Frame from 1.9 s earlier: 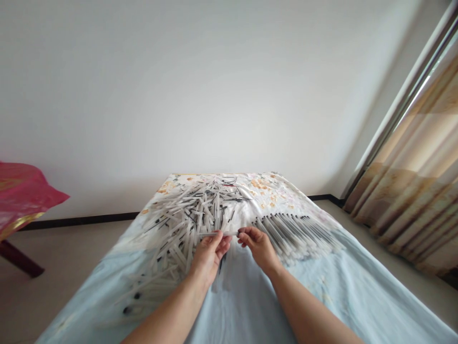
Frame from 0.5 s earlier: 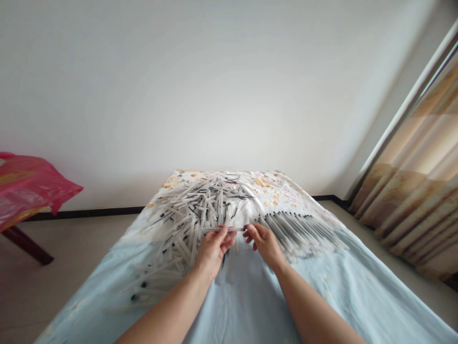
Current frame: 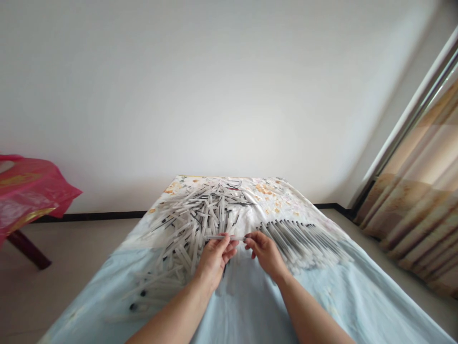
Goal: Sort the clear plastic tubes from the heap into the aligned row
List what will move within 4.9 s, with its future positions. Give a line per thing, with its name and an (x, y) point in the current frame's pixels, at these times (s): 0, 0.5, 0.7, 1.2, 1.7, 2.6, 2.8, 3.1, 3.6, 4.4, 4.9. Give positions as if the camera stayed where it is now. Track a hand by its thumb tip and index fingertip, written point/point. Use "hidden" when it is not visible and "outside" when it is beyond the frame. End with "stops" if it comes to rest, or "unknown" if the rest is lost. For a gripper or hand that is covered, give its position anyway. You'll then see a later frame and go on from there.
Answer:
clear plastic pen tube: (226, 238) (226, 238) (225, 237) (205, 230) (198, 232) (199, 231) (203, 233) (205, 238) (240, 231) (238, 237) (241, 238)
left hand: (231, 238)/(228, 237) (231, 238)/(228, 237) (231, 238)/(228, 236) (205, 222)/(209, 221) (198, 219)/(202, 218) (198, 219)/(204, 217) (203, 220)/(209, 218) (205, 221)/(211, 217) (237, 240)/(238, 241) (235, 244)/(237, 248) (240, 244)/(242, 243)
right hand: (248, 238)/(246, 242) (249, 237)/(246, 246) (248, 238)/(245, 247) (237, 253)/(232, 252) (214, 247)/(208, 246) (201, 256)/(203, 254) (200, 254)/(204, 247) (223, 243)/(221, 244) (252, 222)/(251, 221) (248, 231)/(247, 233) (249, 231)/(246, 219)

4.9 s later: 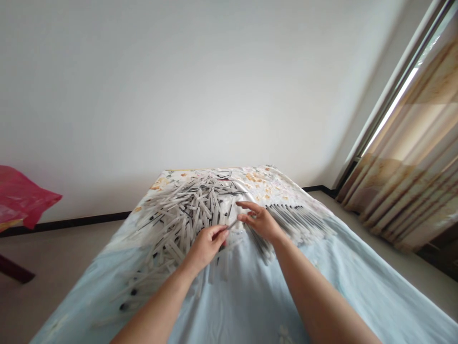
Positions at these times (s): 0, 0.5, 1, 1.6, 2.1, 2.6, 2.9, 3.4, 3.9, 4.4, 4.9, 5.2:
clear plastic pen tube: hidden hidden hidden hidden hidden hidden (203, 214) (210, 220) (207, 220) (203, 217) (204, 220) (209, 222)
thin black ink refill: hidden hidden hidden hidden hidden hidden hidden hidden (241, 207) (237, 213) (229, 217) (229, 218)
left hand: (230, 233)/(232, 231) (235, 249)/(234, 224) (227, 246)/(230, 233) (213, 234)/(208, 239) (202, 220)/(205, 210) (192, 222)/(197, 211) (197, 222)/(201, 214) (205, 227)/(210, 218) (208, 227)/(213, 219) (208, 219)/(208, 219) (207, 220)/(206, 220) (213, 221)/(212, 221)
right hand: (238, 219)/(235, 207) (276, 213)/(274, 212) (281, 222)/(281, 218) (240, 232)/(238, 226) (229, 222)/(227, 219) (212, 238)/(203, 238) (222, 217)/(222, 215) (228, 214)/(227, 210) (241, 208)/(240, 210) (239, 215)/(237, 216) (235, 216)/(233, 215) (230, 220)/(229, 211)

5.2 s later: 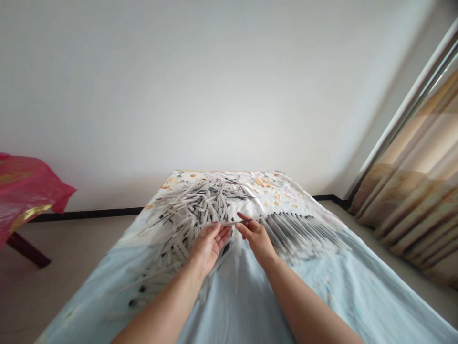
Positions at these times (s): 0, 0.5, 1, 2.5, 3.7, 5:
right hand: (239, 225)/(238, 215) (250, 217)/(240, 210) (244, 216)/(238, 208) (243, 224)/(242, 222) (244, 223)/(240, 222) (243, 223)/(241, 230)

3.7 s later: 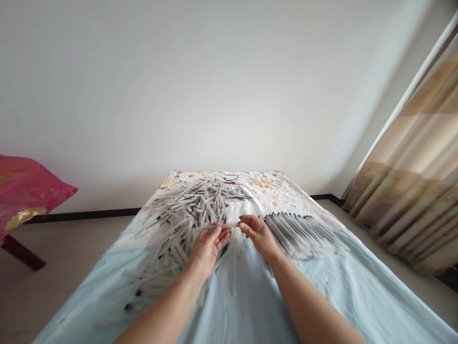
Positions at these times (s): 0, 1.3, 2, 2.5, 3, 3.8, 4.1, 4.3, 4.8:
clear plastic pen tube: (220, 226) (218, 226) (200, 227) (199, 226) (200, 226) (203, 225) (204, 228) (215, 231) (232, 224)
left hand: (223, 229)/(219, 225) (223, 228)/(220, 225) (199, 216)/(203, 214) (199, 215)/(203, 211) (202, 217)/(205, 213) (206, 218)/(209, 214) (206, 219)/(211, 215) (218, 226)/(222, 219) (225, 233)/(228, 227)
right hand: (242, 224)/(239, 223) (241, 225)/(239, 231) (221, 245)/(215, 243) (207, 255)/(206, 245) (207, 251)/(205, 245) (217, 247)/(217, 242) (215, 251)/(217, 245) (232, 227)/(232, 226) (246, 217)/(244, 213)

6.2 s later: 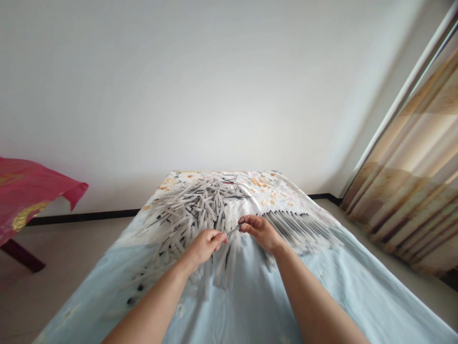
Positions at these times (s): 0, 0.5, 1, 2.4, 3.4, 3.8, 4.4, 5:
thin black ink refill: hidden hidden hidden (229, 248) (229, 245) (236, 214) (232, 213) hidden
left hand: (226, 233)/(227, 244) (227, 233)/(226, 242) (230, 235)/(227, 246) (216, 229)/(214, 232) (210, 221)/(207, 221) (205, 220)/(203, 220) (205, 219)/(204, 219) (213, 221)/(210, 219)
right hand: (244, 226)/(239, 223) (242, 225)/(238, 226) (244, 231)/(240, 219) (239, 242)/(236, 237) (232, 226)/(232, 233) (250, 209)/(248, 211) (243, 210)/(240, 210) (235, 213)/(225, 210)

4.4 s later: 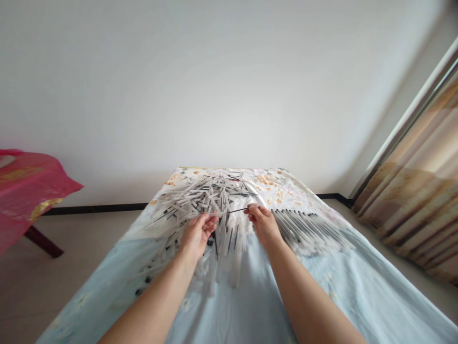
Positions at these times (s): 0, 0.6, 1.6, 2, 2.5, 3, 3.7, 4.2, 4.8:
left hand: (211, 216)/(209, 215) (218, 218)/(216, 216) (211, 215)/(208, 214) (217, 217)/(214, 215) (219, 218)/(216, 216) (220, 219)/(217, 217) (222, 219)/(218, 218) stops
right hand: (250, 208)/(246, 208) (241, 211)/(231, 208) (216, 240)/(219, 240) (241, 220)/(239, 216) (243, 218)/(239, 215) (239, 219)/(238, 216) (239, 221)/(238, 219) (243, 216)/(238, 218) (240, 220)/(238, 228)

